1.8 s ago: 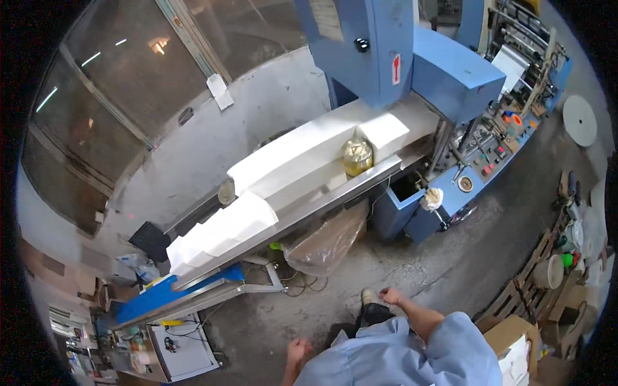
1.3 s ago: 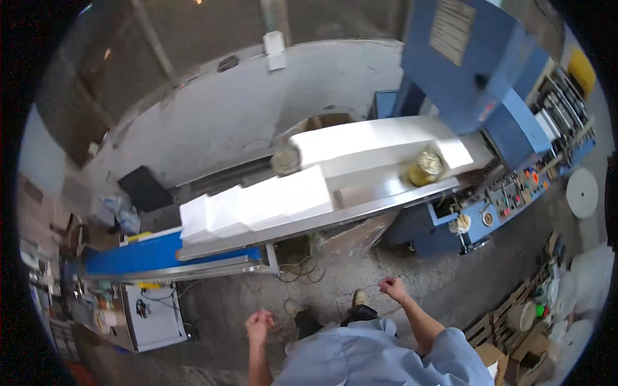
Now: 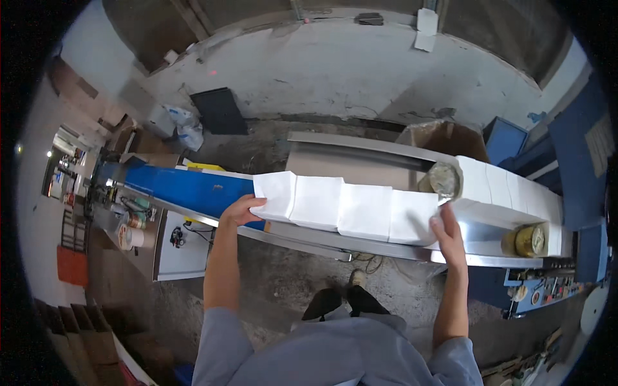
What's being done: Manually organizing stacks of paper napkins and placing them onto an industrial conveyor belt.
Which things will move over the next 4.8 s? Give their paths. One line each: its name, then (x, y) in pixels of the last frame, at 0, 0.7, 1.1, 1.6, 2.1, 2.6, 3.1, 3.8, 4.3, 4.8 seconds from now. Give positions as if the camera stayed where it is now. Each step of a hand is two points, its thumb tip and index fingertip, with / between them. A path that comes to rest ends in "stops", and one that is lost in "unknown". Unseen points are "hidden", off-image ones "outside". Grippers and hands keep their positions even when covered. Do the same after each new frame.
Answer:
white paper napkin stack: (274, 195) (169, 253) (148, 257) (139, 178) (140, 179) (120, 180) (120, 180) hidden hidden hidden
white paper napkin stack: (413, 217) (404, 226) stops
left hand: (267, 199)/(274, 196) (186, 254)/(193, 236) (163, 257)/(169, 250) (200, 305)/(207, 307) (190, 306)/(197, 307) (178, 287)/(185, 288) (177, 281)/(182, 279) (172, 262)/(179, 260) (190, 273)/(195, 268) (187, 276)/(187, 269)
right hand: (437, 218)/(443, 203) (197, 223)/(211, 214) (168, 245)/(178, 224) (151, 172)/(157, 168) (147, 177)/(153, 175) (142, 177)/(147, 177) (153, 228)/(156, 229) (174, 261)/(176, 256) (191, 272)/(192, 271) (191, 268)/(191, 263)

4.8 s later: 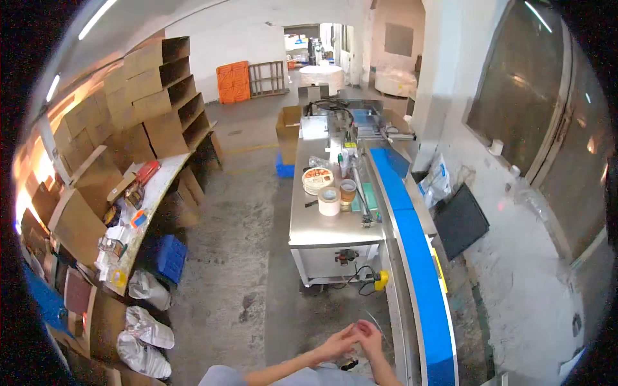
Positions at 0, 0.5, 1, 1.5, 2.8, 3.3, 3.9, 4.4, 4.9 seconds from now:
left hand: (357, 340)/(360, 330) (323, 317)/(339, 326) (351, 362)/(364, 346) (366, 365)/(382, 367) outside/(452, 383) (418, 381)/(422, 360) (410, 382)/(420, 364) (370, 358)/(377, 354) (397, 379)/(398, 358)
right hand: (359, 329)/(361, 323) (320, 341)/(325, 326) (379, 346)/(367, 344) (366, 384)/(383, 367) outside/(460, 378) (424, 385)/(426, 373) (424, 363)/(409, 358) (388, 367)/(388, 359) (402, 359)/(380, 349)

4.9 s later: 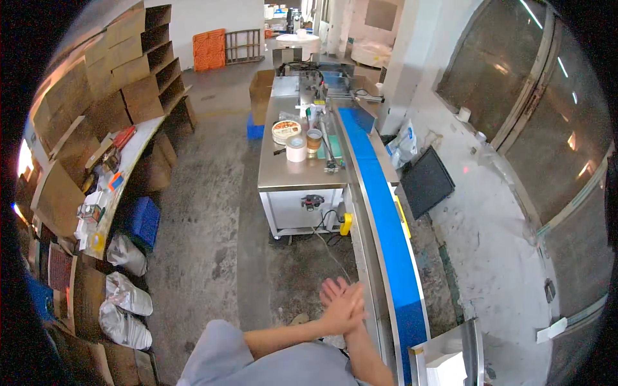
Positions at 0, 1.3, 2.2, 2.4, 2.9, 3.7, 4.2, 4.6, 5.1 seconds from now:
left hand: (362, 306)/(360, 282) (346, 285)/(357, 289) (355, 304)/(354, 297) (356, 305)/(355, 298) (356, 301)/(358, 296) (368, 299)/(367, 295) (373, 291)/(376, 295) (361, 280)/(363, 283) (304, 278)/(305, 280)
right hand: (365, 287)/(344, 279) (350, 288)/(346, 281) (365, 287)/(360, 283) (366, 288)/(361, 284) (370, 287)/(363, 283) (382, 279)/(365, 273) (410, 278)/(376, 265) (406, 278)/(375, 268) (342, 287)/(347, 272)

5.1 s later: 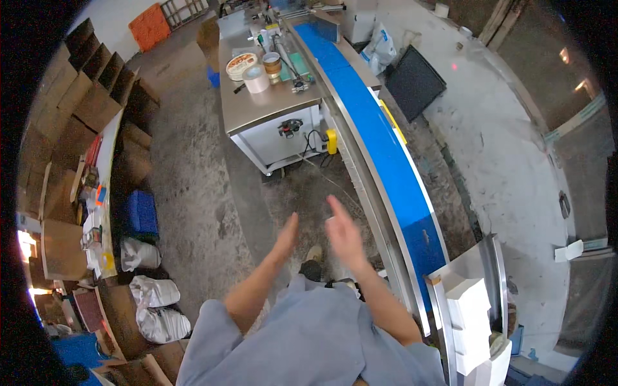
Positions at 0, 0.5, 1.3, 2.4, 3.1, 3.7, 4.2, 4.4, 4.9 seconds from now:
left hand: (294, 217)/(298, 217) (237, 176)/(312, 168) (311, 180)/(368, 193) (265, 179)/(314, 176) (230, 179)/(285, 173) (243, 199)/(288, 170) (281, 197)/(293, 199) (270, 190)/(289, 205) (292, 202)/(291, 195)
right hand: (331, 223)/(334, 203) (341, 228)/(340, 232) (377, 200)/(378, 189) (352, 199)/(347, 194) (323, 206)/(320, 204) (312, 199)/(303, 191) (304, 219)/(289, 201) (297, 225)/(283, 206) (309, 217)/(297, 198)

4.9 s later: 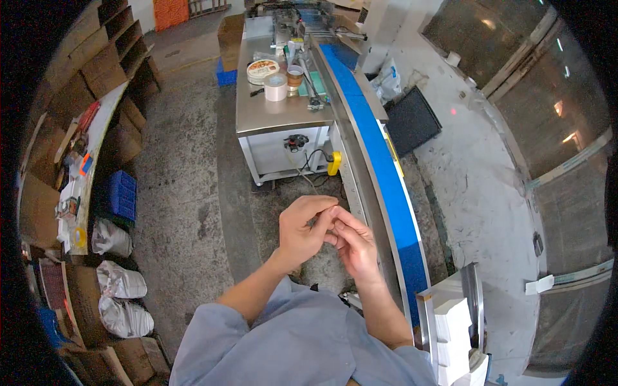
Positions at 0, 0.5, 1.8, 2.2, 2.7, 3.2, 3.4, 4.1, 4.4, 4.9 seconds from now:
white paper napkin stack: (451, 320) (451, 320) (451, 320) (451, 320) (451, 320) (451, 320) (451, 320) (448, 304) (434, 274) (421, 230)
white paper napkin stack: (454, 349) (454, 349) (454, 349) (454, 349) (454, 349) (454, 349) (454, 349) (448, 334) (448, 313) (452, 313)
white paper napkin stack: (454, 372) (454, 372) (454, 372) (454, 372) (454, 372) (454, 372) (454, 372) (448, 358) (447, 339) (457, 341)
left hand: (336, 210)/(337, 203) (321, 188)/(322, 203) (281, 198)/(346, 207) (327, 240)/(321, 224) (346, 203)/(351, 175) (381, 247)/(377, 250) (417, 244)/(408, 253) (439, 276)/(430, 280) (434, 275)/(427, 271) (412, 228)/(411, 222)
right hand: (344, 227)/(334, 208) (333, 235)/(325, 211) (349, 209)/(353, 198) (424, 206)/(385, 184) (351, 233)/(331, 234) (426, 266)/(423, 263) (449, 331)/(441, 329) (454, 365)/(445, 367) (457, 354)/(451, 352) (452, 311)/(449, 308)

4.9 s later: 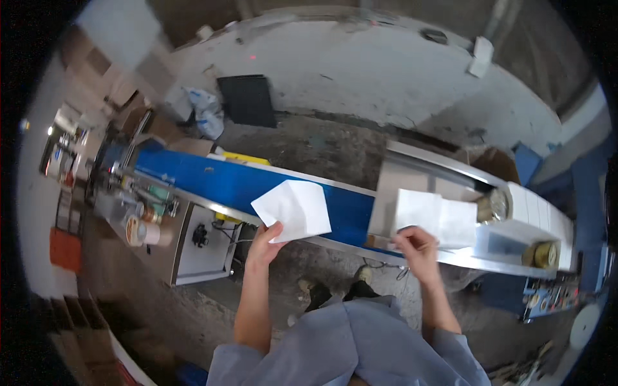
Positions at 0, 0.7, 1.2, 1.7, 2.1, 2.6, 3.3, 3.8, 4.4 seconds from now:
white paper napkin stack: (295, 209) (200, 246) (161, 158) (139, 157) stops
white paper napkin stack: (417, 215) (417, 215) (417, 215) (417, 215) (417, 215) (417, 215) (417, 215) (408, 216) (296, 189)
white paper napkin stack: (457, 224) (457, 224) (457, 224) (457, 224) (457, 224) (457, 224) (457, 224) (447, 223) (409, 205)
left hand: (282, 224)/(286, 211) (198, 253)/(204, 241) (215, 287)/(218, 291) (239, 329)/(245, 330) (236, 321)/(240, 323) (221, 283)/(224, 285) (245, 192)/(253, 194) (376, 203)/(380, 209) (280, 192)/(293, 182)
right hand: (402, 235)/(398, 234) (213, 238)/(222, 217) (165, 158)/(172, 156) (143, 153)/(150, 151) (155, 152)/(160, 152) (189, 161)/(191, 161) (330, 162)/(324, 172) (460, 225)/(460, 235) (349, 173)/(350, 171)

